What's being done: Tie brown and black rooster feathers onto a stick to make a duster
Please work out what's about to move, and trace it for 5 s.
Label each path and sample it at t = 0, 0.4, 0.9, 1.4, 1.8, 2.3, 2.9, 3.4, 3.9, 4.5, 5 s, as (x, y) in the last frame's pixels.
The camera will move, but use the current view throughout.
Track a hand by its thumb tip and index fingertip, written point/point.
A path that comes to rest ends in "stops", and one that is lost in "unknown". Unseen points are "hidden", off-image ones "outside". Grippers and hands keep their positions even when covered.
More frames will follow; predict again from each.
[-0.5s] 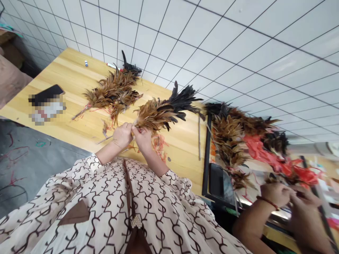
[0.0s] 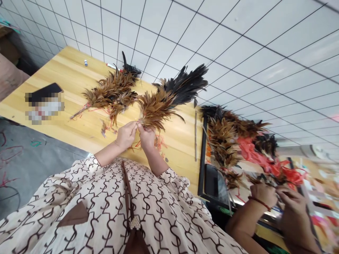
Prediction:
brown and black feather duster: (162, 103) (162, 104) (166, 104) (166, 100) (157, 96) (155, 97) (162, 98) (159, 99) stops
small brown feather tuft: hidden hidden hidden hidden hidden hidden (117, 109) (114, 111) (104, 113) (110, 115) (114, 106)
left hand: (136, 126)/(139, 127) (136, 126)/(136, 128) (134, 123)/(137, 124) (137, 128)/(139, 124) (135, 134)/(141, 123) (134, 134)/(141, 124) (119, 115)/(117, 112) (113, 116)/(112, 115) (101, 109)/(100, 109) (102, 116)/(105, 114) (106, 110)/(104, 110)

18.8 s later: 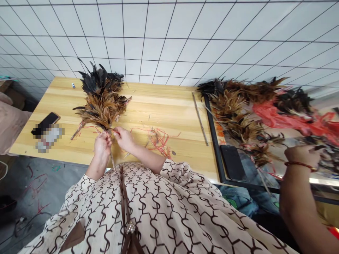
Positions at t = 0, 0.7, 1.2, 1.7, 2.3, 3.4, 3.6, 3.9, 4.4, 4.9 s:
brown and black feather duster: (103, 106) (118, 88) (127, 94) (138, 97) (142, 97) (138, 93) (138, 91) (144, 95) (143, 96) (143, 98)
left hand: (108, 130)/(105, 134) (112, 127)/(115, 133) (113, 126)/(115, 131) (119, 130)/(120, 122) (121, 128)/(124, 126) (123, 126)/(119, 124) stops
right hand: (114, 132)/(111, 132) (112, 124)/(119, 133) (115, 129)/(116, 136) (117, 123)/(122, 131) (123, 122)/(125, 128) (123, 124)/(123, 131) (122, 124)/(124, 131) (123, 126)/(125, 133) (120, 126)/(126, 134) (123, 125)/(125, 134)

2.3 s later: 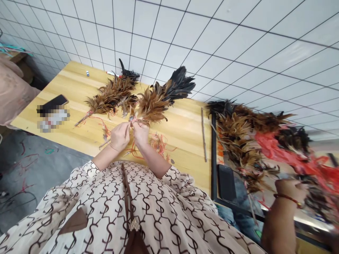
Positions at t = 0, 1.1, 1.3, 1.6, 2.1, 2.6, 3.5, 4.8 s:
brown and black feather duster: (156, 99) (153, 94) (154, 93) (159, 98) (158, 99) (156, 101) (154, 97) (138, 95)
red binding string: (133, 150) (133, 150) (133, 150) (133, 150) (133, 150) (133, 150) (133, 150) (127, 134)
left hand: (128, 125)/(131, 123) (131, 123)/(127, 121) (132, 123)/(127, 120) (132, 124)/(129, 122) (129, 123)/(129, 122) (129, 125)/(128, 120) (131, 125)/(126, 131) (123, 120)/(121, 130)
right hand: (131, 120)/(132, 126) (130, 122)/(130, 128) (130, 122)/(130, 129) (130, 123)/(130, 131) (128, 123)/(131, 132) (131, 123)/(130, 132) (131, 125)/(130, 135) (124, 128)/(125, 133)

